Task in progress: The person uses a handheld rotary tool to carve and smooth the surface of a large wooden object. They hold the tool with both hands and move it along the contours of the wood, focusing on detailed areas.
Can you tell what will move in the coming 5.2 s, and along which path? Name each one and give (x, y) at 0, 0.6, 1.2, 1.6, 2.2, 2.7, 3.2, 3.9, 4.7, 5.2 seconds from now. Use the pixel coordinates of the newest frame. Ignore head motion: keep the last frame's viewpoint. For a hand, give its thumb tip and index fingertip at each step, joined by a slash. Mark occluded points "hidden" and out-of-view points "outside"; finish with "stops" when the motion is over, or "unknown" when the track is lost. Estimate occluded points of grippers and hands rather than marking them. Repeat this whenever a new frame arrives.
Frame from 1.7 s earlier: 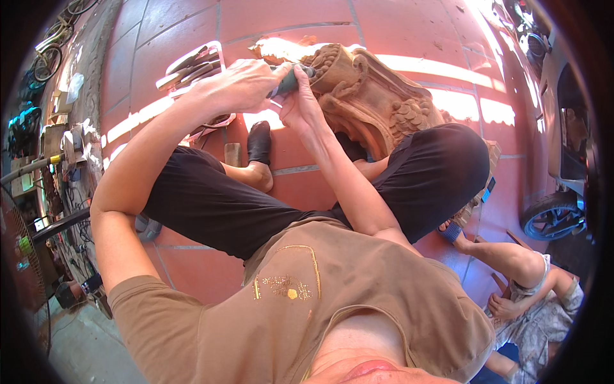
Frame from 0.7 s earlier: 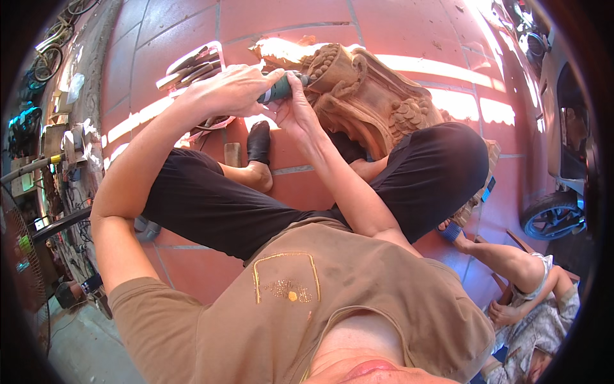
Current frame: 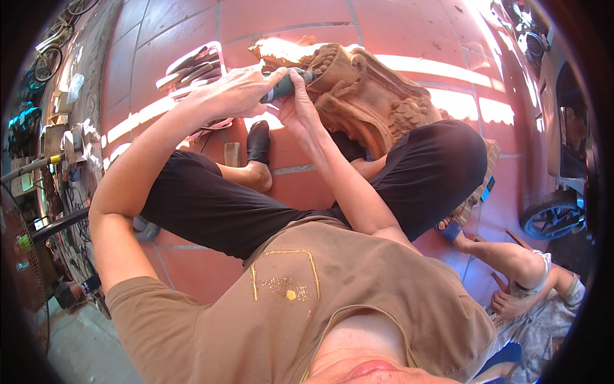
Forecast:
green handheld rotary tool: (281, 86) (278, 87) (275, 91) (283, 77) (286, 77) (290, 79) (288, 78) (292, 78) (287, 80) (294, 69)
left hand: (255, 102)/(283, 68) (256, 105)/(278, 69) (253, 105)/(280, 71) (261, 93)/(285, 59) (266, 95)/(288, 60) (271, 95)/(293, 63) (269, 94)/(288, 63) (277, 97)/(291, 64) (267, 98)/(289, 64) (276, 89)/(292, 56)
right hand: (295, 69)/(277, 73) (291, 71)/(274, 74) (288, 74)/(272, 78) (297, 62)/(278, 62) (300, 62)/(280, 62) (303, 64)/(284, 62) (301, 62)/(282, 62) (305, 62)/(286, 61) (301, 65)/(281, 63) (306, 55)/(286, 55)

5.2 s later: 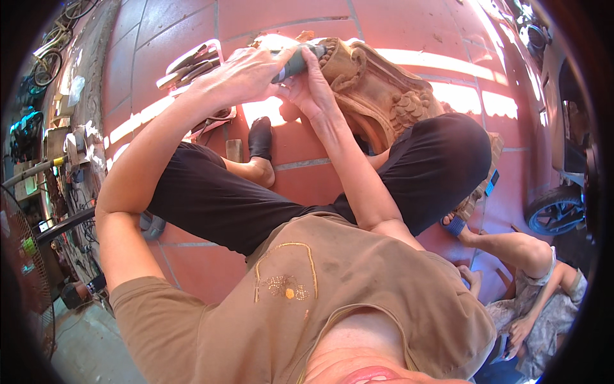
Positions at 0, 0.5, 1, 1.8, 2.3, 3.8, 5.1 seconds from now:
green handheld rotary tool: (293, 64) (285, 75) stops
left hand: (275, 84)/(290, 51) (269, 92)/(288, 58) (268, 88)/(294, 52) (263, 84)/(293, 52) (261, 85)/(290, 51) (262, 86)/(289, 54) (262, 90)/(287, 56)

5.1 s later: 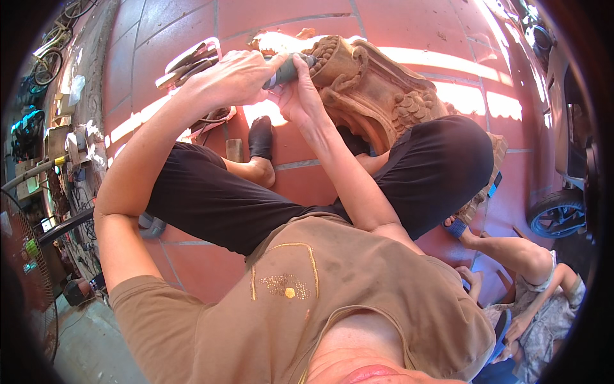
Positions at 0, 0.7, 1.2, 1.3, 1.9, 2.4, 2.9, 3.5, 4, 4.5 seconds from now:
green handheld rotary tool: (284, 72) (280, 75) (282, 74) (276, 77) (280, 74) (277, 75) (276, 75) (275, 76) (270, 83) (277, 75)
left hand: (261, 92)/(286, 56) (258, 94)/(283, 59) (261, 95)/(283, 58) (258, 98)/(279, 59) (264, 95)/(282, 59) (260, 97)/(281, 58) (259, 99)/(276, 58) (254, 96)/(275, 58) (251, 98)/(267, 71) (255, 93)/(278, 59)
right hand: (296, 55)/(275, 56) (292, 58)/(272, 59) (293, 57)/(271, 59) (289, 60)/(266, 64) (292, 59)/(270, 60) (291, 58)/(267, 61) (288, 59)/(263, 64) (287, 60)/(265, 64) (282, 65)/(258, 72) (290, 59)/(269, 62)

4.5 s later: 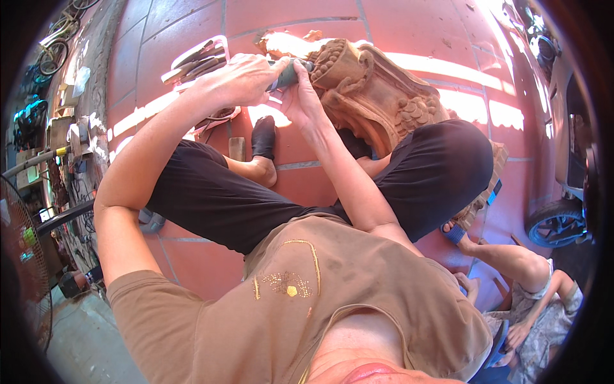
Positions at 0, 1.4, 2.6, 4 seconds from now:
left hand: (263, 92)/(286, 60) (276, 95)/(296, 57) (275, 94)/(296, 60) (278, 85)/(301, 54)
right hand: (298, 60)/(276, 62) (303, 58)/(280, 58) (301, 58)/(278, 60) (312, 54)/(278, 56)

